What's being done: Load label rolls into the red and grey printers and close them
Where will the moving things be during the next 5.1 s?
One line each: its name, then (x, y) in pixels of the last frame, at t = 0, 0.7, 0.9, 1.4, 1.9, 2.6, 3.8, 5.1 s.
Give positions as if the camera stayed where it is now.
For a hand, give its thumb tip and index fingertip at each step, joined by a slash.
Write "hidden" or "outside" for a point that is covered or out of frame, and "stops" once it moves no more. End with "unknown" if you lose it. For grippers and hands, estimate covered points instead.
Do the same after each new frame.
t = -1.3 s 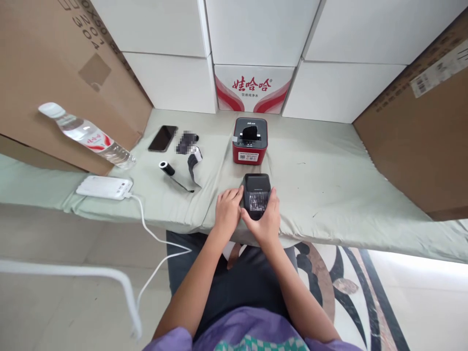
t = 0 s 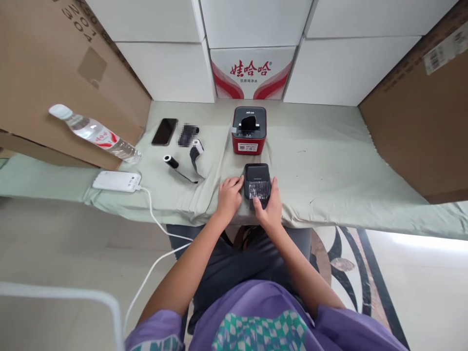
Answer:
black label roll: (257, 188) (256, 190) (258, 189) (256, 189) (256, 190) (256, 186) (255, 179) (221, 164)
left hand: (235, 190)/(244, 178) (234, 189)/(244, 178) (235, 189)/(243, 178) (238, 190)/(243, 177) (238, 191)/(243, 177) (239, 177)/(249, 160) (247, 177)/(252, 172) (220, 162)/(218, 155)
right hand: (253, 197)/(273, 178) (261, 199)/(269, 179) (263, 197)/(268, 179) (261, 197)/(268, 179) (259, 198)/(267, 180) (257, 198)/(267, 179) stops

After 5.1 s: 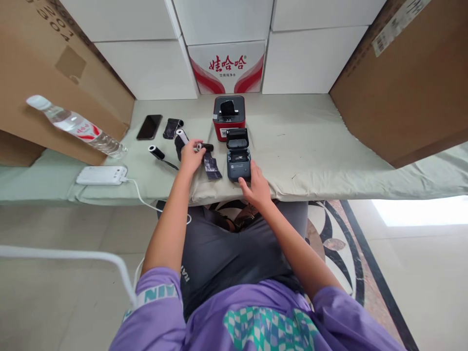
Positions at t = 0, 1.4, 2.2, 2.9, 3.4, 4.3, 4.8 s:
black label roll: (205, 148) (189, 132) (188, 128) stops
black label roll: (156, 152) hidden (143, 131) (195, 141) (220, 152) (236, 154) (237, 152)
left hand: (206, 149)/(204, 142) (191, 129)/(187, 126) (151, 130)/(142, 127) (188, 139)/(200, 136) (220, 161)/(215, 150) (229, 161)/(233, 146) (227, 159)/(231, 148)
right hand: (239, 178)/(250, 158) (241, 178)/(250, 159) (240, 181)/(251, 159) (243, 174)/(246, 159) (234, 167)/(238, 143) (241, 155)/(243, 149) (245, 153)/(244, 148)

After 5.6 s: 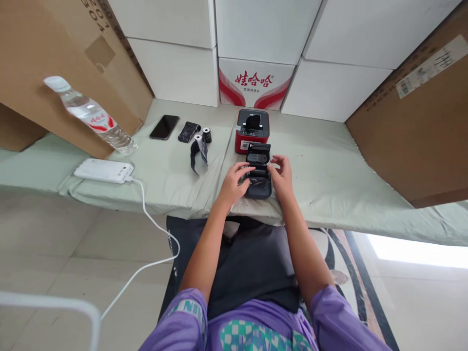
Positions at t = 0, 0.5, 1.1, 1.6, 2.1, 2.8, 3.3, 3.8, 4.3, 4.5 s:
grey portable printer: (258, 181) (258, 180) (257, 180) (258, 180) (268, 168) (284, 149) stops
black label roll: (258, 173) hidden hidden hidden hidden (292, 140) stops
white label roll with dark tail: (253, 121) (253, 121) (253, 121) (253, 121) (253, 121) (253, 121) (253, 121) (253, 121) (240, 122) (235, 123)
left hand: (248, 179)/(256, 169) (257, 188)/(264, 185) (250, 173)/(248, 162) (244, 171)/(246, 165) (244, 171)/(245, 173) (248, 175)/(245, 181) (246, 178)/(245, 183) stops
right hand: (268, 164)/(272, 155) (267, 168)/(265, 162) (262, 171)/(262, 160) (261, 187)/(269, 169) unknown

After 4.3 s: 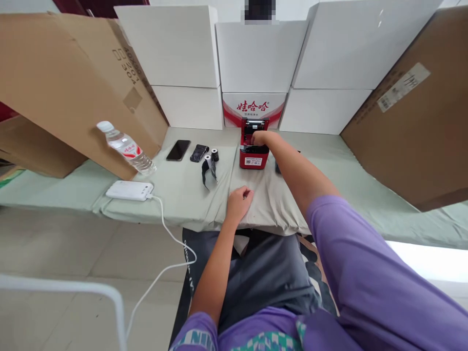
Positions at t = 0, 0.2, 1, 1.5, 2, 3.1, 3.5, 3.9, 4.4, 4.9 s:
white label roll with dark tail: (208, 162) (208, 162) (208, 162) (208, 162) (205, 153) (262, 133) (264, 124) (257, 140) (255, 143) (276, 123)
white label roll with dark tail: (242, 143) (237, 144) (220, 147) (215, 159) (220, 164) stops
right hand: (256, 147)/(252, 146) (254, 149)/(253, 148) (222, 149)/(216, 145) (213, 154)/(209, 153) (207, 155)/(204, 152) (255, 128)/(257, 125) (255, 115)/(258, 116) (245, 134)/(247, 131) (249, 141)/(249, 137) (262, 116)/(255, 115)

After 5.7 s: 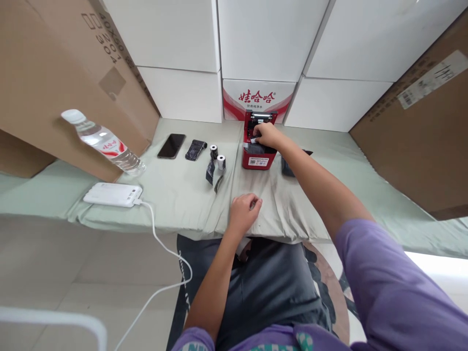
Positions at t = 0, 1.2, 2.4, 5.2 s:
left hand: (260, 200)/(258, 207) (260, 201)/(259, 207) (258, 201)/(257, 207) (263, 195)/(264, 198)
right hand: (258, 140)/(253, 136) (264, 112)/(264, 112) (265, 140)/(261, 141) unknown

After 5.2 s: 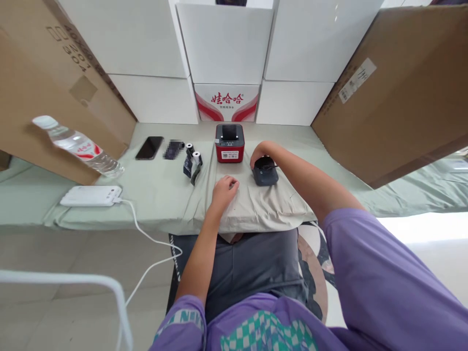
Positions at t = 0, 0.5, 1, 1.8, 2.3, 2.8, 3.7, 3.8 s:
black label roll: hidden hidden hidden (268, 166) (268, 166) (267, 161) (169, 153) (177, 161)
left hand: (237, 183)/(238, 186) (236, 183)/(238, 186) (237, 183)/(239, 185) (256, 166)/(262, 162) (255, 158)/(258, 150) (269, 162)/(270, 157) (168, 158)/(159, 153) (178, 168)/(169, 162)

